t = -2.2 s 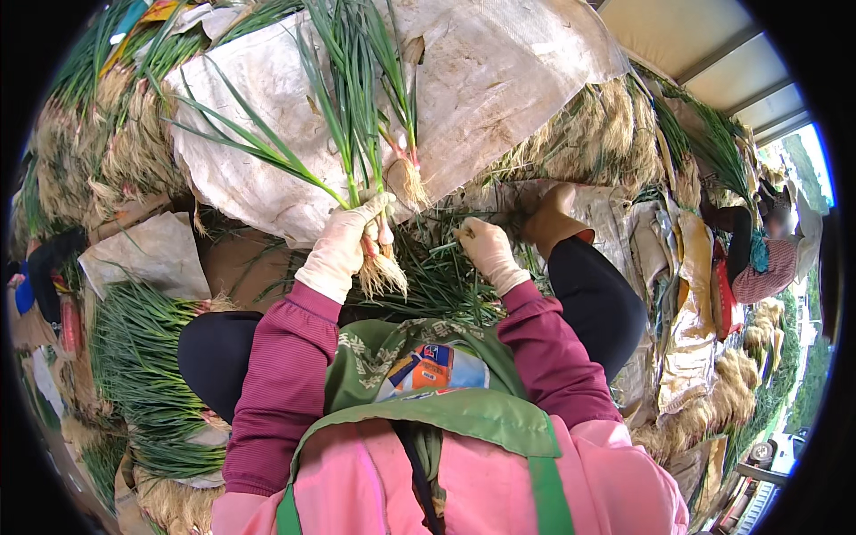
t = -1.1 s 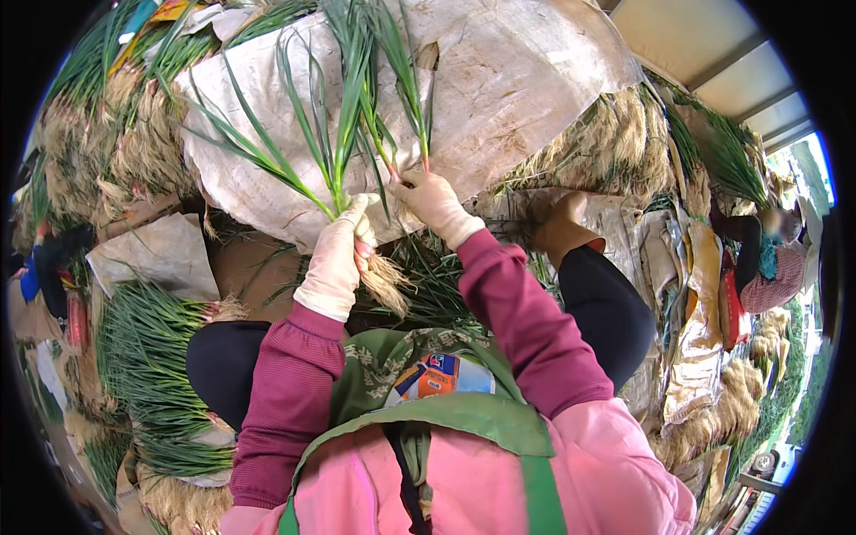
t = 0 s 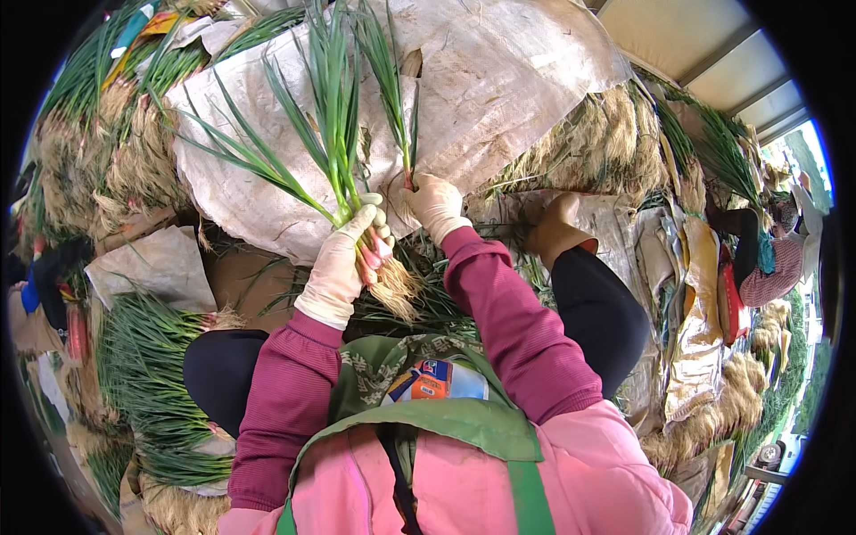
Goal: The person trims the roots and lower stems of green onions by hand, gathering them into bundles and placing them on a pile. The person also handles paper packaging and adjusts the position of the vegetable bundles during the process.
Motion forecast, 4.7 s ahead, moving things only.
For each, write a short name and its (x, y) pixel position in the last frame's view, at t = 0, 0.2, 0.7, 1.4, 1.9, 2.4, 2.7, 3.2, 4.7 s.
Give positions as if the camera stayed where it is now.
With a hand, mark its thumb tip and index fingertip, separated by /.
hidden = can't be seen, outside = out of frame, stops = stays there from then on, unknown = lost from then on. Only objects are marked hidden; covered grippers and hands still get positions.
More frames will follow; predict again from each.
bunch of green onions: (340, 177) (325, 185) (359, 192) (284, 174) (264, 169) (318, 182) (328, 187) (332, 189) (310, 183)
single green onion: (401, 134) (391, 157) hidden hidden hidden hidden hidden hidden hidden
left hand: (365, 209)/(376, 200) (359, 214)/(366, 222) (386, 231)/(396, 244) (301, 204)/(320, 202) (297, 185)/(316, 176) (357, 209)/(362, 222) (364, 225)/(372, 233) (362, 224)/(374, 241) (359, 179)/(375, 216)
right hand: (397, 186)/(412, 187) (402, 213)/(395, 220) (399, 193)/(380, 203) (478, 260)/(481, 257) (335, 106)/(367, 89) (386, 212)/(376, 207) (374, 199)/(363, 194) (459, 269)/(459, 257) (443, 306)/(432, 272)

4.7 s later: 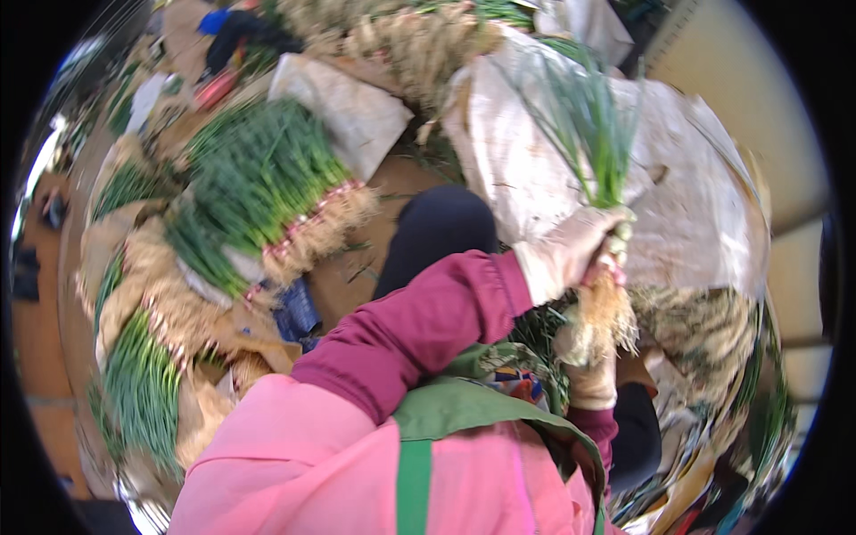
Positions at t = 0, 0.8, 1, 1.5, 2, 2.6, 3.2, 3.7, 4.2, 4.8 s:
bunch of green onions: (602, 181) (163, 151) (222, 198) (249, 225) (247, 223) (252, 216) (252, 216) (252, 216) hidden hidden
white woven sack: (629, 181) (629, 181) (629, 181) (629, 181) (629, 181) (629, 181) (618, 178) (631, 123) (606, 105) (432, 14)
left hand: (625, 206)/(619, 232) (169, 143)/(180, 139) (243, 203)/(252, 208) (271, 235)/(250, 254) (272, 229)/(249, 239) (277, 212)/(251, 218) (482, 173)/(483, 180) (604, 122)/(633, 128) (618, 126)/(622, 122) outside
right hand: (561, 331)/(571, 304) (627, 303)/(618, 296) (606, 289)/(597, 293) (567, 296)/(564, 287) (558, 290)/(550, 291) (584, 331)/(589, 322) (734, 257)/(723, 253) (662, 178)/(659, 161) (640, 204)/(634, 175) (651, 260)/(662, 220)

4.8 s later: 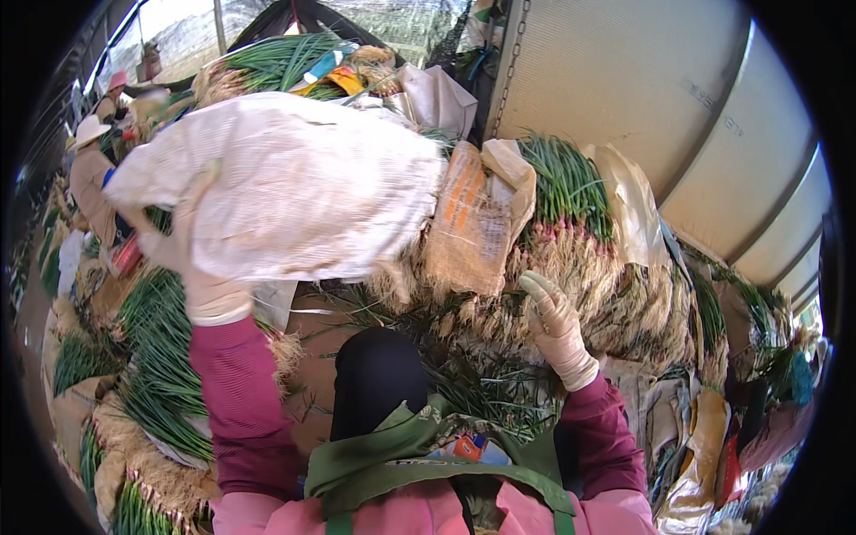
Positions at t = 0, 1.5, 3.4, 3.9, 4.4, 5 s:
white woven sack: (288, 187) (340, 60) (339, 122) stops
brown packaging sheet: (479, 214) (479, 214) (434, 215) (495, 217) (456, 230) (482, 235)
left hand: (210, 177)/(235, 156) (297, 74)/(299, 75) (416, 264)/(414, 261) (482, 280)/(488, 251) (433, 299)/(448, 284) (474, 305)/(481, 298)
right hand: (534, 312)/(526, 280) (519, 343)/(513, 335) (586, 299)/(576, 276) (528, 297)/(544, 280) (517, 280)/(520, 267) (499, 275)/(505, 271)

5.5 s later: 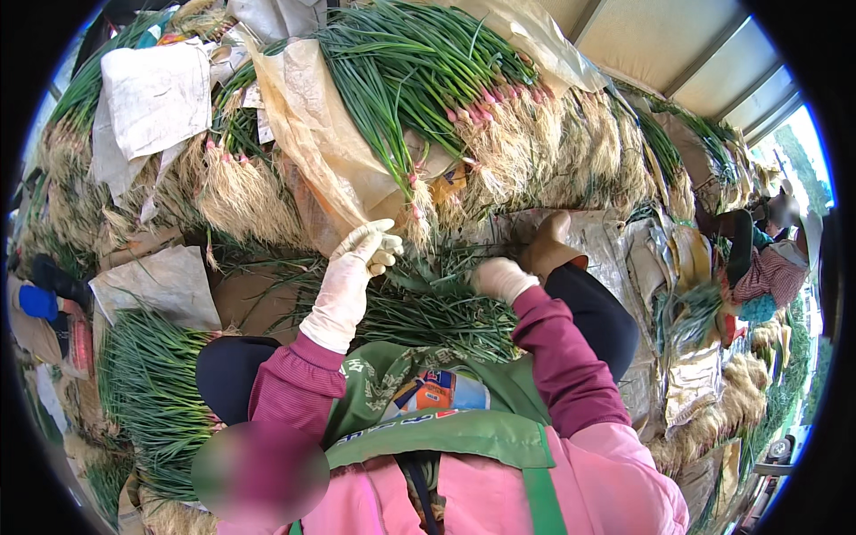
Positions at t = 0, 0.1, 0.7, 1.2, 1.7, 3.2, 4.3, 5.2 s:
bunch of green onions: hidden hidden (366, 207) (366, 202) (358, 202) (378, 222) (397, 231) (379, 217)
left hand: (373, 234)/(388, 227) (369, 230)/(383, 224) (372, 242)/(384, 241) (384, 245)/(398, 251) (374, 231)/(392, 231) (396, 245)/(404, 253) (412, 271)/(426, 261) (396, 247)/(408, 261)
right hand: (471, 270)/(472, 267) (454, 265)/(461, 262) (388, 257)/(397, 254) (405, 208)/(399, 212) (431, 245)/(434, 237) (405, 234)/(401, 226) (467, 273)/(473, 266) (402, 214)/(395, 214)

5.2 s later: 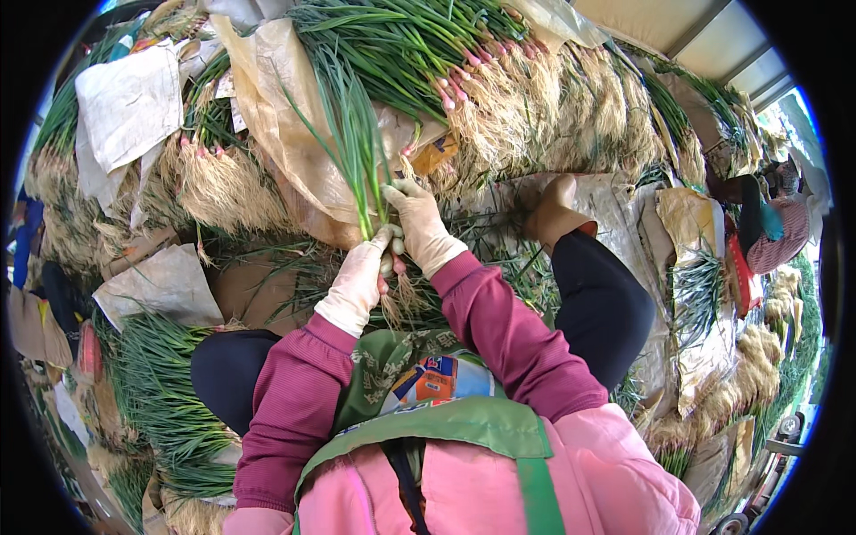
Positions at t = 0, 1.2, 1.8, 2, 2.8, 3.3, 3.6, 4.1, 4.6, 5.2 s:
bunch of green onions: (368, 194) (349, 166) (339, 180) (341, 180) (338, 190) (351, 195) (361, 193) (373, 198) (372, 175) (373, 166)
left hand: (388, 225)/(402, 239) (396, 194)/(411, 192) (380, 203)/(395, 199) (379, 199)/(394, 197) (377, 210)/(392, 209) (389, 213)/(397, 230) (394, 216)/(405, 230) (397, 223)/(418, 230) (417, 197)/(428, 215) (404, 181)/(418, 181)
right hand: (393, 189)/(387, 189) (461, 174)/(475, 161) (433, 151)/(440, 134) (414, 134)/(421, 124) (449, 180)/(449, 176) (408, 237)/(412, 229) (387, 182)/(385, 197) (425, 201)/(417, 187) (442, 179)/(449, 184) (790, 178)/(789, 172)

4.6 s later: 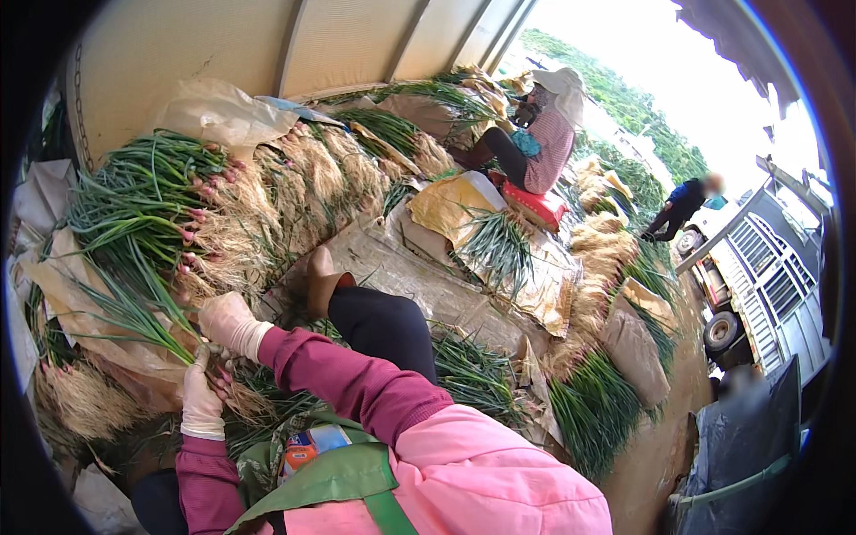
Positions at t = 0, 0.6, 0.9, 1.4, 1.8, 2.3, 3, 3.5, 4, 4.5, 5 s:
bunch of green onions: (167, 341) (167, 333) (162, 332) (167, 314) (136, 329) (138, 368) (158, 359) (162, 356) (164, 354) (151, 343) (159, 349)
left hand: (202, 341)/(216, 349) (191, 333)/(201, 328) (198, 330)/(205, 318) (202, 318)/(208, 307) (165, 326)/(174, 316) (166, 369)/(176, 360) (183, 362)/(194, 360) (189, 355)/(202, 360) (188, 358)/(199, 358) (174, 348)/(185, 338) (190, 355)/(199, 349)
right hand: (213, 318)/(221, 318) (488, 109)/(488, 105) (489, 118)/(501, 106) (515, 95)/(537, 84) (351, 179)/(346, 178) (200, 340)/(202, 349) (241, 354)/(226, 349) (189, 335)/(192, 343) (247, 326)/(249, 326) (195, 247)/(200, 229) (415, 83)/(399, 80)

